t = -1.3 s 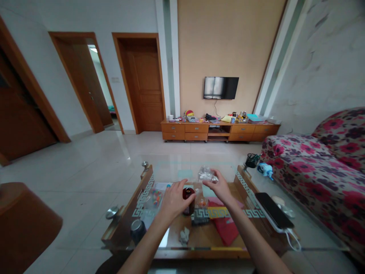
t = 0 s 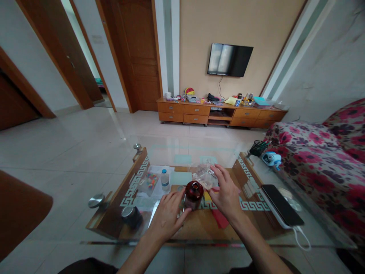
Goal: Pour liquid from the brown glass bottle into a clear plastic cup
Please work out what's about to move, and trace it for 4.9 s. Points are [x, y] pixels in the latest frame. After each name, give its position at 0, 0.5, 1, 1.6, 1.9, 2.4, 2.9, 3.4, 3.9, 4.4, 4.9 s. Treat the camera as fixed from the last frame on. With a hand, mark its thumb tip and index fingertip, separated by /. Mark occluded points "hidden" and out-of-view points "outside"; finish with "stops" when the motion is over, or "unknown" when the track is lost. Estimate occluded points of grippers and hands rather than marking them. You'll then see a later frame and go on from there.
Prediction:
left hand: [188, 209]/[187, 189] [183, 207]/[184, 189] [183, 205]/[182, 188] [186, 212]/[187, 187] [187, 213]/[187, 187] [188, 214]/[187, 188] [188, 214]/[187, 187] stops
right hand: [215, 187]/[211, 167] [215, 187]/[208, 169] [214, 186]/[206, 170] [214, 186]/[205, 170] [215, 186]/[205, 171] [216, 186]/[205, 171] [216, 187]/[204, 172] stops

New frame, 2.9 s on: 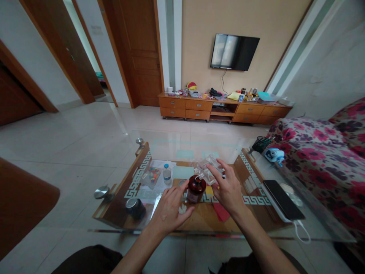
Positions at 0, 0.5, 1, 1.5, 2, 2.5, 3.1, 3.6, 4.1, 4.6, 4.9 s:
left hand: [191, 206]/[190, 181] [191, 207]/[191, 181] [192, 207]/[190, 182] [192, 207]/[190, 181] [192, 209]/[191, 182] [200, 192]/[190, 169] [209, 182]/[198, 161] [210, 181]/[199, 162] [211, 181]/[200, 162] [206, 190]/[194, 165] [200, 192]/[197, 175]
right hand: [219, 181]/[208, 166] [218, 181]/[207, 167] [218, 180]/[207, 166] [218, 180]/[206, 166] [219, 181]/[206, 167] [216, 180]/[204, 167] [214, 179]/[204, 167] [217, 178]/[217, 158] [213, 175]/[213, 160] stops

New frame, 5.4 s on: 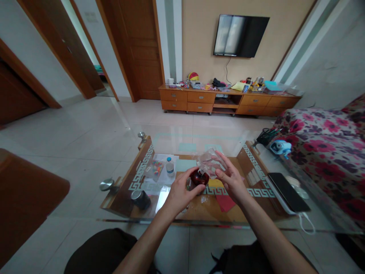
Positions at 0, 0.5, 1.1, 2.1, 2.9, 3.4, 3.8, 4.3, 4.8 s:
right hand: [217, 170]/[217, 153] [216, 171]/[217, 153] [215, 173]/[217, 153] [213, 176]/[214, 155] [211, 176]/[212, 156] [208, 176]/[208, 155] [207, 177]/[206, 155] [205, 177]/[203, 156] [204, 178]/[202, 156]

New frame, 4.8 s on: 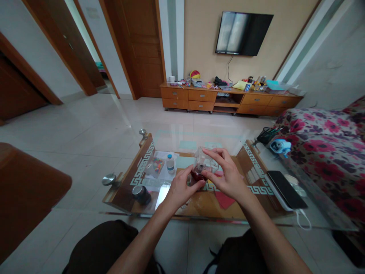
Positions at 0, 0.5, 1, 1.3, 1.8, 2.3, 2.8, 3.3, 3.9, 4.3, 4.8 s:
right hand: [205, 172]/[203, 151] [204, 171]/[202, 150] [202, 169]/[200, 148] [202, 169]/[200, 149] [205, 168]/[204, 148] [205, 169]/[205, 149] [209, 169]/[210, 148] [206, 171]/[205, 151] [202, 170]/[198, 150] [200, 169]/[194, 150] [200, 170]/[195, 150]

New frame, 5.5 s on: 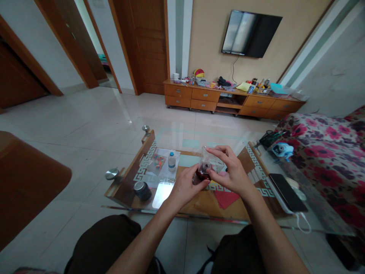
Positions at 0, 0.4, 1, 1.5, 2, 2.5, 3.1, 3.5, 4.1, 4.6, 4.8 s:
clear square glass bottle: [211, 159] [213, 160] [211, 161] [212, 159] [213, 159] [214, 159] [212, 160] [213, 159] [217, 159] [228, 156] [239, 156]
left hand: [209, 181]/[205, 167] [210, 181]/[206, 167] [210, 181]/[205, 175] [210, 181]/[206, 170] [209, 181]/[205, 165] [209, 182]/[205, 166] [210, 181]/[206, 168] [209, 181]/[207, 166] stops
right hand: [211, 170]/[207, 150] [211, 170]/[210, 150] [211, 172]/[208, 152] [212, 170]/[209, 149] [213, 169]/[212, 149] [213, 169]/[212, 149] [210, 170]/[208, 151] [213, 166]/[214, 147] [218, 160]/[217, 148] [236, 153]/[228, 150] [247, 153]/[241, 153]

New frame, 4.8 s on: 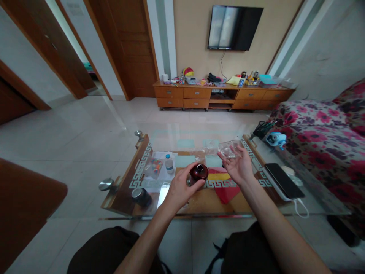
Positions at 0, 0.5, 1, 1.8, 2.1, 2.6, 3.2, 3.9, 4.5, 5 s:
clear square glass bottle: [229, 151] [232, 153] [226, 155] [227, 155] [219, 160] [215, 163] stops
right hand: [237, 147]/[232, 147] [238, 147]/[231, 149] [225, 151]/[223, 151] [220, 156]/[229, 147] [216, 165]/[223, 152] [220, 173]/[216, 159] [216, 165]/[216, 166] [215, 170]/[219, 173] [216, 169]/[215, 162] [215, 171]/[214, 156]

